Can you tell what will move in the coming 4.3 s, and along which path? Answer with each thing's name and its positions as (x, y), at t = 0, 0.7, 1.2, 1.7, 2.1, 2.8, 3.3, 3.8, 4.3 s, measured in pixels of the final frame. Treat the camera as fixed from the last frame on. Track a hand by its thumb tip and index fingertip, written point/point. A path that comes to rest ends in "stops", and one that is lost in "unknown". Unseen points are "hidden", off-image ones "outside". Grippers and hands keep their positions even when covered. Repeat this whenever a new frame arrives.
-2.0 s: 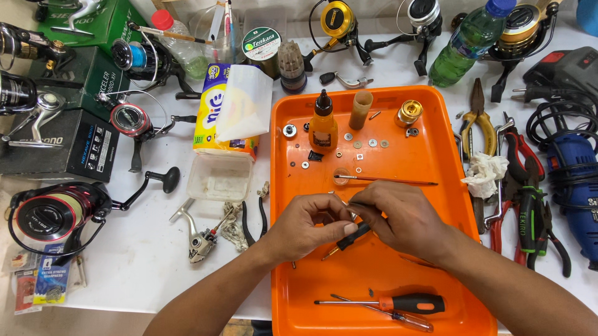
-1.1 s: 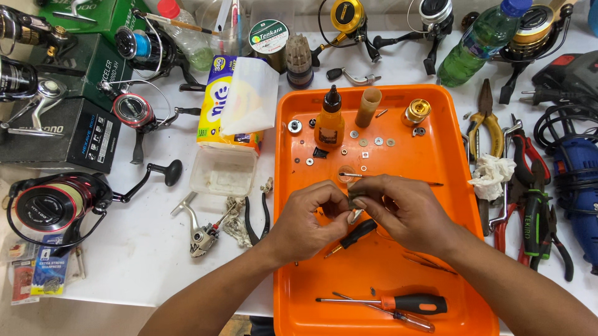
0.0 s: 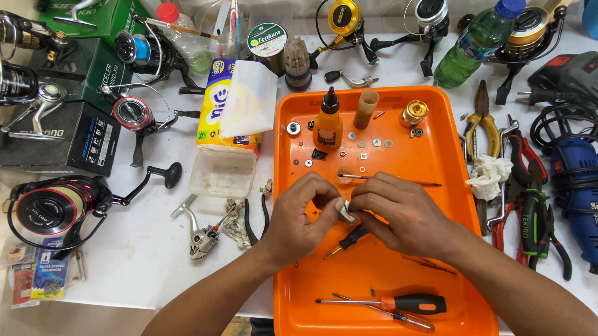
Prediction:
thin bent metal wire spring: (344, 202) (350, 203) (355, 207) (354, 206) (351, 205) (353, 207) (354, 208) (355, 208) (347, 197)
left hand: (344, 200)/(341, 202) (353, 210)/(351, 210) (358, 220)/(355, 218) (357, 218)/(353, 217) (348, 208)/(349, 206) (354, 217)/(354, 216) (354, 220)/(352, 217) (354, 220)/(352, 221) (345, 196)/(349, 189)
right hand: (352, 208)/(347, 208) (355, 198)/(350, 198) (362, 195)/(356, 197) (361, 194)/(357, 198) (361, 201)/(354, 201) (360, 197)/(354, 198) (358, 198)/(354, 198) (360, 198)/(354, 199) (356, 206)/(349, 208)

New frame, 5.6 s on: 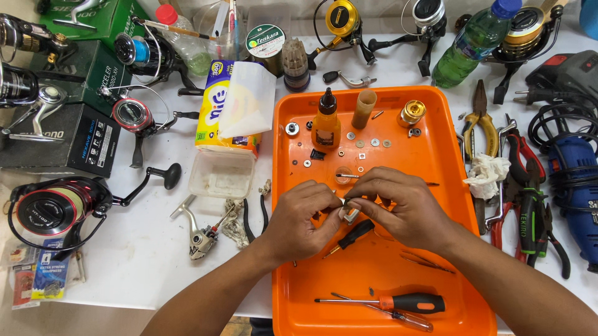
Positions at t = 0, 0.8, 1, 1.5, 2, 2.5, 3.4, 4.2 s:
small dark piece of sandpaper: hidden (353, 208) (352, 210) (357, 223) (360, 199) (354, 216) (358, 214) (361, 200)
left hand: (344, 207)/(341, 215) (347, 209)/(344, 219) (347, 210)/(345, 219) (349, 217)/(349, 226) (341, 211)/(335, 224) (343, 211)/(335, 226) (346, 217)/(342, 227) (338, 209)/(344, 216)
right hand: (351, 199)/(344, 197) (355, 200)/(350, 205) (353, 202)/(351, 215) (361, 215)/(355, 232) (365, 188)/(358, 206) (354, 205)/(343, 219) (358, 200)/(353, 219) (363, 189)/(362, 212)

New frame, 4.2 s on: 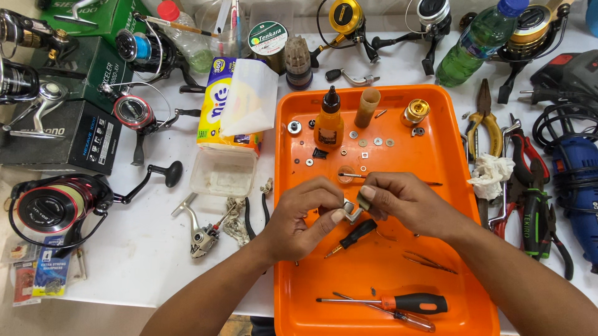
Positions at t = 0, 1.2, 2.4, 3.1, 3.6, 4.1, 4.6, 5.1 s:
thin bent metal wire spring: hidden (327, 188) (341, 197) (344, 204) stops
small dark piece of sandpaper: (363, 200) (358, 199) (344, 197) (348, 207) (346, 205) (352, 204) stops
left hand: (341, 208)/(347, 216) (322, 188)/(324, 198) (344, 208)/(339, 221) (341, 209)/(338, 222) (341, 209)/(340, 222) stops
right hand: (366, 189)/(364, 212) (359, 199)/(352, 195) (354, 197)/(348, 201) (360, 202)/(355, 206) (358, 199)/(352, 204) (363, 201)/(360, 208) (361, 199)/(355, 203) (363, 198)/(350, 199)

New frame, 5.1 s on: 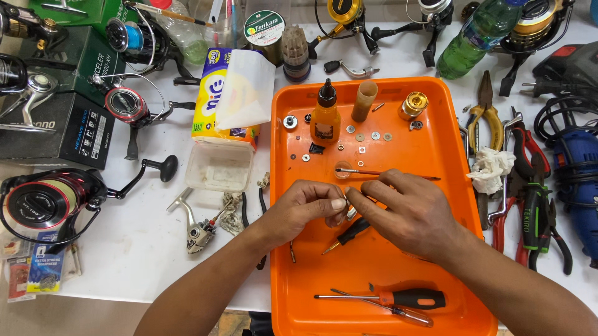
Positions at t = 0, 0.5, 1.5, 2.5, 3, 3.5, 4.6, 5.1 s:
small dark piece of sandpaper: (351, 197) (354, 197) (363, 180) (357, 188) (357, 192) (358, 196) (348, 187) (349, 192)
right hand: (363, 192)/(350, 194) (372, 188)/(359, 204) (371, 174)/(360, 170) (360, 189)/(358, 194) (361, 192)/(358, 192) (361, 193)/(367, 199) (364, 182)/(346, 187) (370, 191)/(346, 190)

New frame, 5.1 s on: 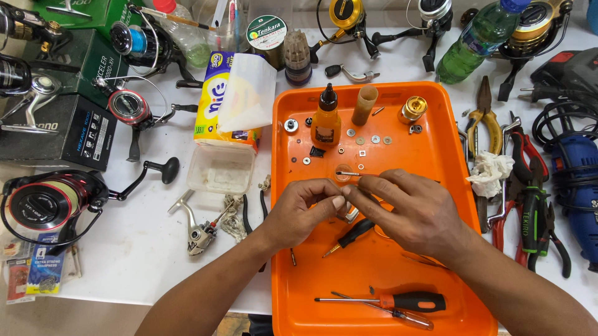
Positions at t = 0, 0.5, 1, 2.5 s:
small dark piece of sandpaper: (351, 194) (351, 199) (352, 203) (358, 203)
right hand: (371, 194)/(348, 193) (366, 195)/(347, 194) (350, 206)/(344, 197) (353, 206)/(356, 202)

